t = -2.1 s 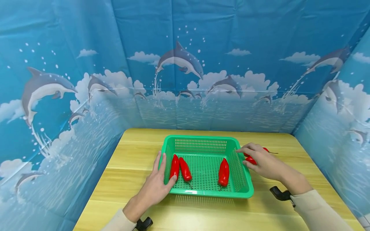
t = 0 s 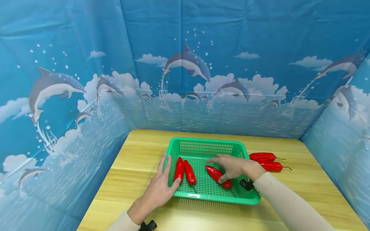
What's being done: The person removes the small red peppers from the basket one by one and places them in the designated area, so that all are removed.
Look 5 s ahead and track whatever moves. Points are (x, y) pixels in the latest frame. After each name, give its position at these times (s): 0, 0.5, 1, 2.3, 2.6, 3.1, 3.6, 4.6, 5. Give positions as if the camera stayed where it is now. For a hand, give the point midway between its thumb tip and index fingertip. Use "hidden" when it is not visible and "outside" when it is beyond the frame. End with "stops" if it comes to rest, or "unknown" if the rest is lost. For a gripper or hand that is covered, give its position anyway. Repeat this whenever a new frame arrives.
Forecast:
red chili pepper: (218, 176) (218, 176) (218, 175) (216, 171) (216, 169) (218, 167) (219, 164) (225, 161) (228, 160)
right hand: (217, 173) (217, 173) (218, 174) (218, 171) (219, 169) (221, 167) (222, 164) (228, 160) (231, 160)

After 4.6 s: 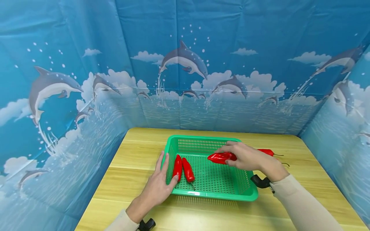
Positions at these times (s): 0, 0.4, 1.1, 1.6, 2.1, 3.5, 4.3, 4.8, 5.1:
red chili pepper: (223, 158) (226, 158) (232, 157) (236, 157) (239, 158) (250, 158) (256, 158) (258, 159) (260, 160)
right hand: (226, 158) (229, 158) (235, 157) (238, 157) (242, 158) (251, 157) (257, 157) (260, 158) (262, 159)

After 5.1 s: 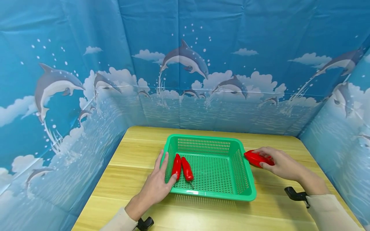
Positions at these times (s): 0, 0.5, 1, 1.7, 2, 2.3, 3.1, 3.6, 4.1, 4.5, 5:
red chili pepper: (259, 160) (259, 163) (259, 167) (259, 169) (260, 170) (262, 170) (261, 168) (262, 169) (258, 172) stops
right hand: (261, 159) (264, 161) (265, 164) (268, 169) (269, 169) (270, 169) (271, 170) (270, 169) (268, 167) (266, 166) (263, 162)

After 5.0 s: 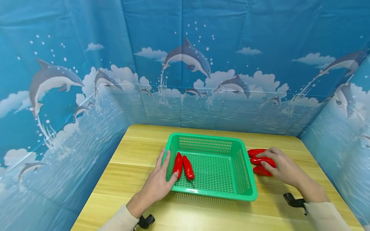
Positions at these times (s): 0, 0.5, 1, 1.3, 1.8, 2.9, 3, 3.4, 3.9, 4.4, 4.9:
right hand: (264, 162) (260, 158) (256, 158) (252, 158) (244, 158) (225, 157) (223, 156) (216, 156) (209, 157) (202, 160) (198, 162)

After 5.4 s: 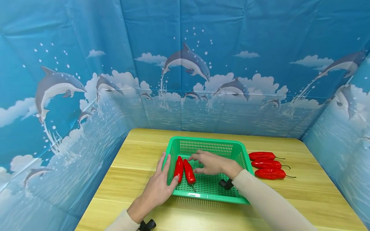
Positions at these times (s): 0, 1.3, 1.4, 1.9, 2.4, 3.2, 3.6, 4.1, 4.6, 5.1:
red chili pepper: (189, 172) (189, 172) (190, 172) (191, 172) (193, 172) (193, 172) (193, 172) (194, 171) (197, 168) (200, 162)
right hand: (196, 167) (191, 171) (192, 170) (192, 171) (193, 171) (194, 172) (197, 171) (200, 171) (204, 170) (206, 163)

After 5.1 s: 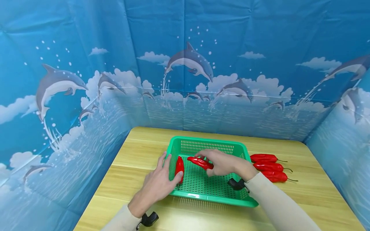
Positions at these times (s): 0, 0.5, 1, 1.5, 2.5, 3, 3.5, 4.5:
red chili pepper: (201, 163) (204, 160) (210, 160) (217, 161) (226, 163) (232, 163) (239, 164) (253, 165)
right hand: (207, 164) (208, 162) (214, 162) (221, 163) (228, 164) (234, 164) (242, 165) (256, 166)

